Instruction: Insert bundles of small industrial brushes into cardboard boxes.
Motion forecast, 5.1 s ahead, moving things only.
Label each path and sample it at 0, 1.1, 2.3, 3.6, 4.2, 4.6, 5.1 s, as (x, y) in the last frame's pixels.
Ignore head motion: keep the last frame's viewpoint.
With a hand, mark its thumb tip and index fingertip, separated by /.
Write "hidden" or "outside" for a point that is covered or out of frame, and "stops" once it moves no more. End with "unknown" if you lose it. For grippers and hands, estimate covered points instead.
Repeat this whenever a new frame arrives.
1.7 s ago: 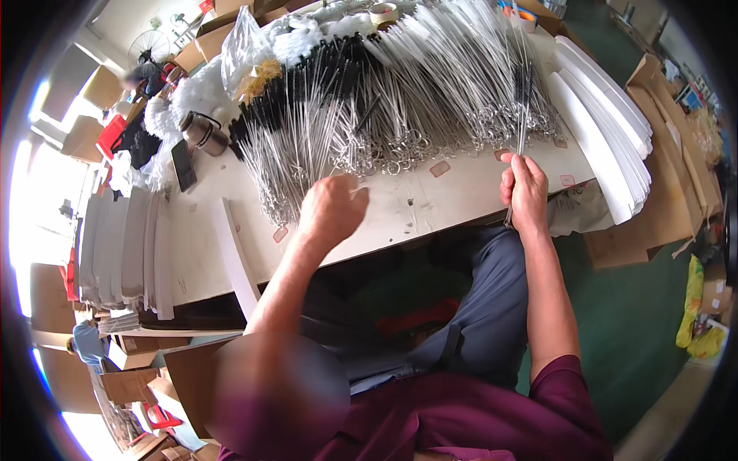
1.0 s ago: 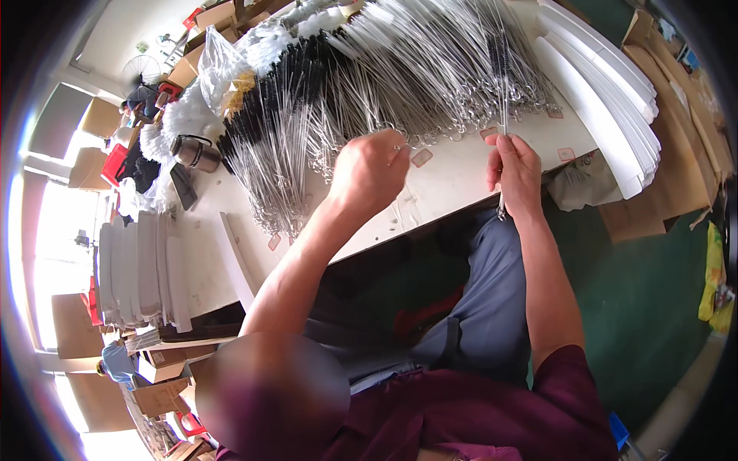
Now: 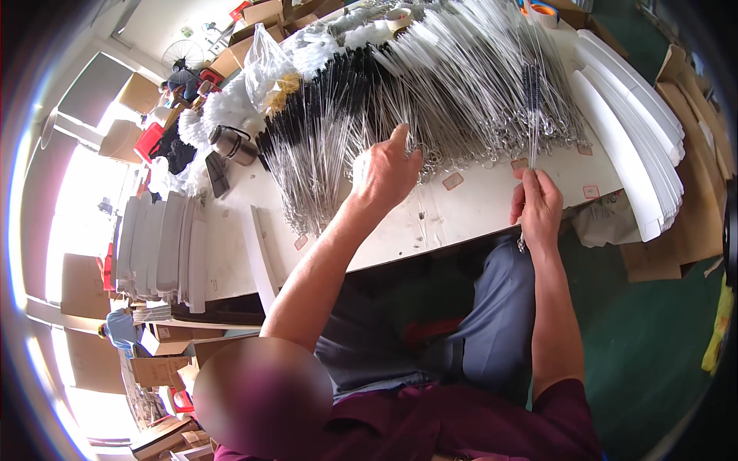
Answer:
bundle of dark-bristled wire brushes: (533, 150) (529, 148) (526, 148) (525, 145) (536, 148) (474, 130) (411, 242)
bunch of white-tipped wire brushes: hidden hidden hidden (435, 59) (383, 51) (391, 216) (400, 251)
left hand: (416, 155)/(402, 136) (454, 174)/(445, 165) (457, 162)/(454, 151) (408, 24)/(404, 31) outside (276, 77)/(312, 92) (339, 164)/(344, 170)
right hand: (528, 170)/(513, 177) (522, 171)/(509, 179) (520, 172)/(507, 178) (520, 170)/(506, 177) (532, 167)/(517, 174) (484, 149)/(463, 164) (425, 263)/(413, 276)

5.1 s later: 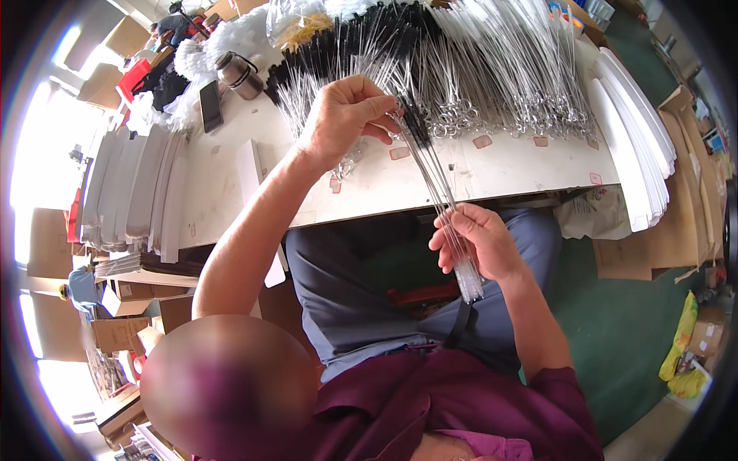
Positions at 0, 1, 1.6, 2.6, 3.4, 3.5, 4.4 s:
bundle of dark-bristled wire brushes: (442, 190) (431, 215) (423, 216) (375, 272) hidden hidden (425, 251)
long white cardboard box: (256, 202) (256, 202) (256, 202) (237, 218) (294, 217) (295, 222) (325, 290)
left hand: (389, 96)/(390, 105) (410, 200)/(406, 208) (304, 197)/(273, 193) (254, 199)/(264, 187) (332, 219)/(353, 211) (338, 219)/(360, 215) (373, 284)/(362, 267)
right hand: (454, 213)/(438, 226) (451, 245)/(442, 260) (432, 232)/(423, 234) (401, 288)/(399, 297) (378, 262)/(383, 236) (375, 267)/(384, 231) (451, 220)/(459, 216)

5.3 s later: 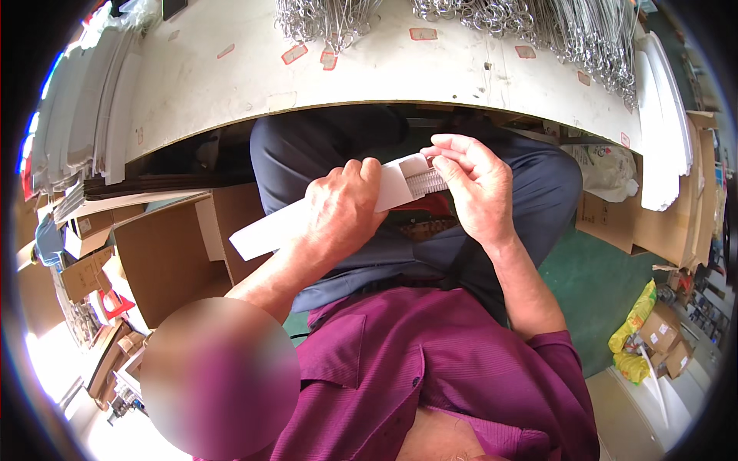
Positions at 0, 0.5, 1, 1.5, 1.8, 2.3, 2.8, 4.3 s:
long white cardboard box: (323, 210) (325, 216) (330, 222) (388, 197) (395, 195) (393, 196) (395, 193) (392, 189)
left hand: (379, 202)/(368, 179) (386, 206)/(371, 181) (399, 215)/(375, 182) (404, 218)/(390, 163) (410, 216)/(404, 160) (407, 209)/(391, 161) (409, 205)/(389, 163) (398, 203)/(383, 165)
right hand: (437, 157)/(435, 138) (429, 156)/(429, 127) (401, 209)/(412, 160) (427, 192)/(412, 175) (429, 183)/(425, 158) (407, 184)/(409, 183) (404, 176)/(408, 175) (394, 195)/(391, 162)

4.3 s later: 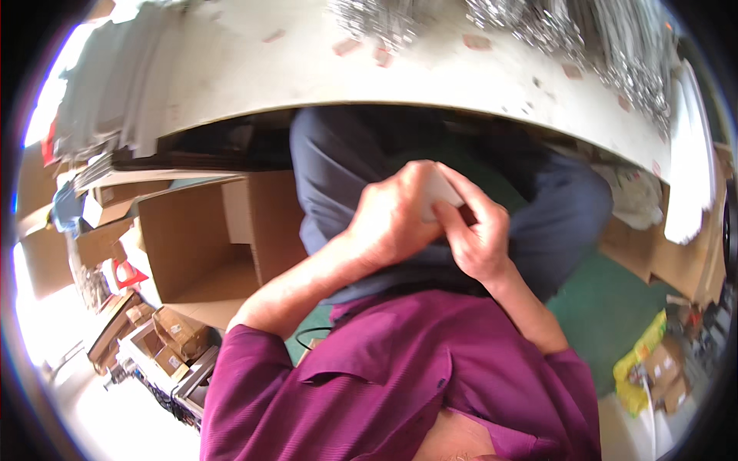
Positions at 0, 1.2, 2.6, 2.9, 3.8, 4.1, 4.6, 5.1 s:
long white cardboard box: (438, 196) (175, 77) (163, 89) stops
long white cardboard box: hidden hidden hidden hidden hidden (692, 165) (703, 158) (499, 124)
left hand: (443, 210)/(433, 171) (171, 90)/(167, 90) (175, 120)/(174, 134) (165, 141)/(178, 161) (248, 72)/(239, 64) (285, 61)/(273, 55) (280, 64)/(272, 60) (452, 171)/(462, 124)
right hand: (441, 202)/(442, 170) (500, 95)/(504, 95) (503, 91)/(504, 92) (498, 93)/(500, 94) (669, 189)/(687, 185) (668, 202)/(682, 200) (681, 200)/(694, 205) (563, 203)/(582, 171)

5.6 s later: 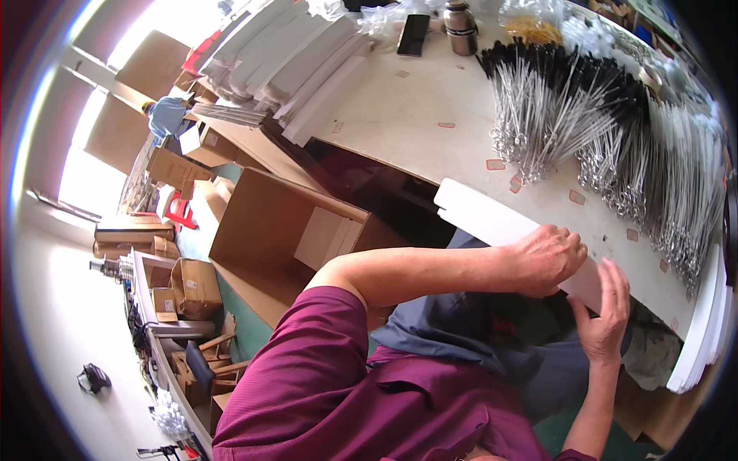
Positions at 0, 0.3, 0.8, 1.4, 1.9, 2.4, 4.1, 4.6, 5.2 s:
long white cardboard box: (519, 234) (514, 225) (506, 227) (500, 224) (500, 230) (509, 237) (555, 231) (560, 248) (511, 278)
left hand: (553, 281)/(574, 253) (553, 264)/(569, 230) (556, 257)/(567, 226) (551, 254)/(561, 228) (532, 259)/(554, 232) (541, 265)/(557, 239) (544, 262)/(559, 211) (508, 250)/(520, 212) (524, 293)/(534, 253)
right hand: (578, 298)/(600, 266) (597, 273)/(612, 257) (584, 260)/(603, 243) (581, 261)/(588, 249) (575, 264)/(567, 263) (555, 277)/(580, 240) (560, 264)/(582, 224) (602, 287)/(618, 259) (557, 293)/(580, 278)

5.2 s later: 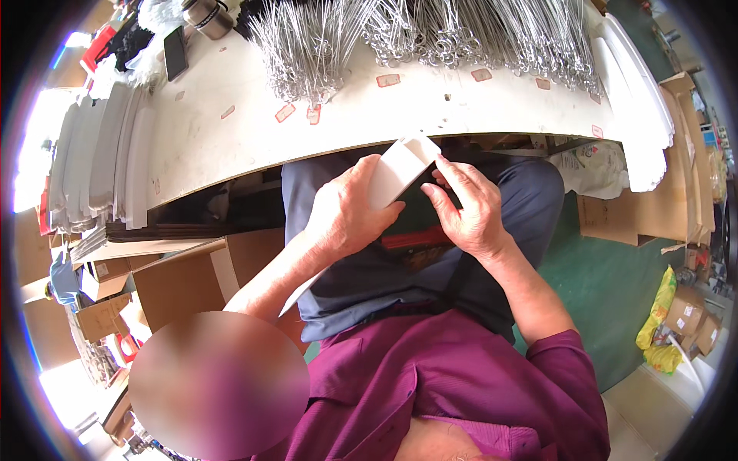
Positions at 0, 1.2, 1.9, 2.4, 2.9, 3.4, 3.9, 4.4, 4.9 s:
long white cardboard box: (363, 207) (399, 199) (393, 205) (397, 208) (392, 206) (381, 204) (235, 184) (221, 156) (221, 156)
left hand: (395, 208)/(378, 164) (404, 220)/(407, 171) (406, 218)/(390, 172) (400, 223)/(393, 194) (407, 223)/(393, 183) (403, 223)/(389, 179) (249, 117)/(221, 132) (326, 117)/(309, 118) (283, 78)/(283, 66)
right hand: (427, 185)/(438, 156) (412, 206)/(407, 208) (408, 195)/(405, 187) (414, 190)/(414, 196) (398, 210)/(400, 184) (396, 202)/(394, 180) (421, 123)/(424, 114) (419, 121)/(421, 120) (409, 111)/(411, 115)

